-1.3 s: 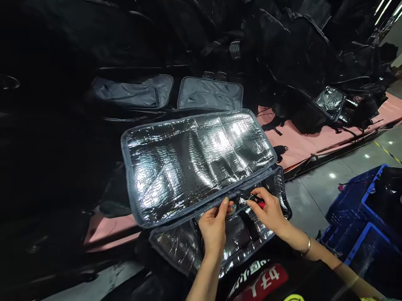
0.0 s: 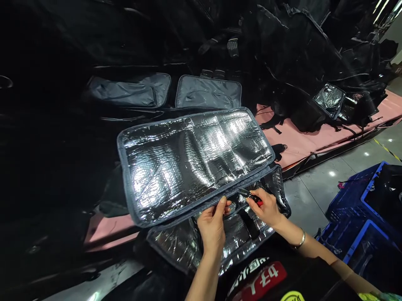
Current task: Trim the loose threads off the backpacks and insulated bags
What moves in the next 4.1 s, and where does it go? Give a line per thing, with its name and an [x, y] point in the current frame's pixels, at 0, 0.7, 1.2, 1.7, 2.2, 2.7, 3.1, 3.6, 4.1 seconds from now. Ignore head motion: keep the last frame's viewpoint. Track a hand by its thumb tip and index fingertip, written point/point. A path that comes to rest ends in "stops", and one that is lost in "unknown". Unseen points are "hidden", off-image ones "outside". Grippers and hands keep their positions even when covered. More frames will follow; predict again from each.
foil-lined insulated bag: [203, 184] [205, 186] [205, 186] [205, 187] [204, 185] [205, 187] [205, 187] [207, 188] [207, 193]
red-handled thread snips: [252, 197] [249, 200] [247, 200] [247, 200] [249, 184] [244, 186] [243, 186] [248, 181] [252, 179]
left hand: [226, 199]/[227, 201] [225, 199]/[227, 201] [225, 199]/[227, 202] [224, 199]/[228, 201] [228, 193]/[230, 195] [230, 194]/[231, 196] [230, 195]/[231, 196] [228, 200]/[232, 200] [219, 189]/[221, 189]
right hand: [249, 199]/[249, 195] [246, 203]/[246, 199] [241, 202]/[242, 199] [241, 202]/[241, 199] [247, 186]/[244, 182] [241, 186]/[239, 184] [239, 186]/[239, 186] [248, 176]/[240, 177] [249, 180]/[247, 173]

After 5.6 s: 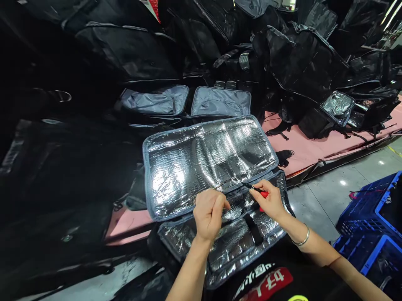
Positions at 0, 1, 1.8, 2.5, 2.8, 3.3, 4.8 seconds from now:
red-handled thread snips: [258, 191] [247, 173] [245, 177] [243, 176] [239, 177] stops
left hand: [224, 197]/[230, 206] [226, 182]/[229, 186] [226, 182]/[229, 186] [220, 186]/[222, 189] [219, 185]/[222, 190] stops
right hand: [251, 191]/[253, 192] [246, 176]/[243, 171] [244, 180]/[243, 176] [242, 180]/[240, 174] [242, 178]/[240, 174] [243, 175]/[240, 179] [238, 180]/[236, 178]

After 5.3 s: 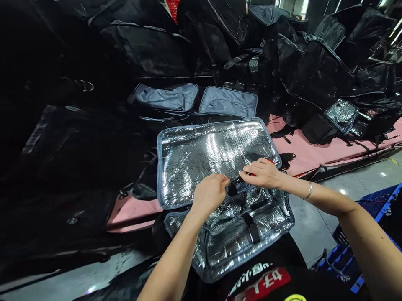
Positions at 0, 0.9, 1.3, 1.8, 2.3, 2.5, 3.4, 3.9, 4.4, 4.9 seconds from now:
red-handled thread snips: [245, 174] [241, 177] [241, 177] [253, 176] [253, 168] [257, 173] [241, 178] [227, 181] stops
left hand: [225, 180]/[227, 186] [225, 182]/[228, 187] [227, 181]/[228, 187] [231, 183]/[232, 183] [240, 187]/[241, 186] [240, 187]/[241, 187] [188, 200]/[191, 197] [191, 192]/[194, 196] stops
right hand: [247, 175]/[241, 177] [242, 177]/[240, 174] [240, 178]/[240, 176] [257, 175]/[248, 177] [251, 172]/[249, 167] [256, 172]/[253, 172] [241, 180]/[237, 176] [220, 182]/[217, 185] stops

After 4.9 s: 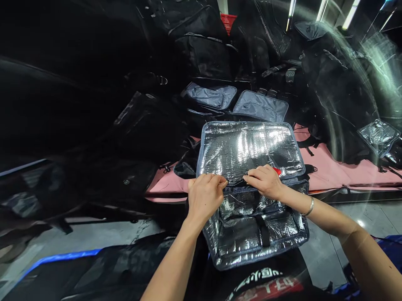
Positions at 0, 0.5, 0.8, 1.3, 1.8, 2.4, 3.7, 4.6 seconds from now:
red-handled thread snips: [254, 177] [252, 178] [253, 178] [254, 179] [255, 175] [258, 178] [244, 197] [254, 199]
left hand: [223, 181]/[224, 185] [223, 181]/[224, 185] [224, 182]/[225, 186] [220, 184]/[221, 183] [231, 188]/[231, 191] [228, 190]/[226, 188] [226, 192]/[228, 198] [215, 189]/[202, 186]
right hand: [249, 178]/[245, 179] [246, 178]/[243, 180] [244, 180]/[243, 181] [253, 180]/[246, 179] [254, 178]/[248, 179] [254, 180]/[253, 174] [238, 197]/[238, 196] [249, 199]/[249, 196]

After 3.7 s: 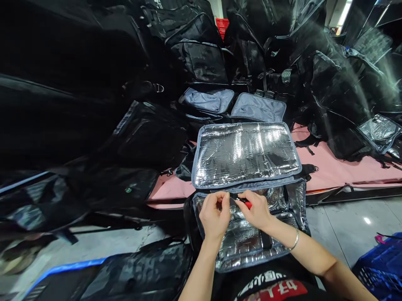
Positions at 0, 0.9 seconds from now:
foil-lined insulated bag: [249, 191] [254, 197]
red-handled thread snips: [244, 201] [254, 202]
left hand: [226, 197]/[227, 203] [214, 195]/[201, 192]
right hand: [238, 202]/[238, 200] [249, 203]/[249, 200]

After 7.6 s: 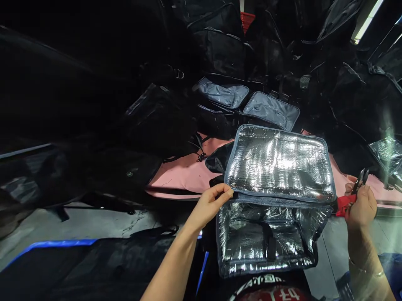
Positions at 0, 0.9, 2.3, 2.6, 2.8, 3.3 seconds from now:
foil-lined insulated bag: [275, 201] [268, 200] [268, 200] [268, 200] [268, 200] [274, 191]
red-handled thread snips: [356, 189] [248, 205] [278, 197] [318, 209] [347, 209] [344, 213]
left hand: [233, 192]/[228, 198] [207, 190]/[207, 193] unknown
right hand: [361, 188]/[348, 182] [240, 206]/[242, 201] [271, 197]/[273, 190] [316, 197]/[314, 189] [349, 202]/[345, 197] [347, 206]/[343, 203]

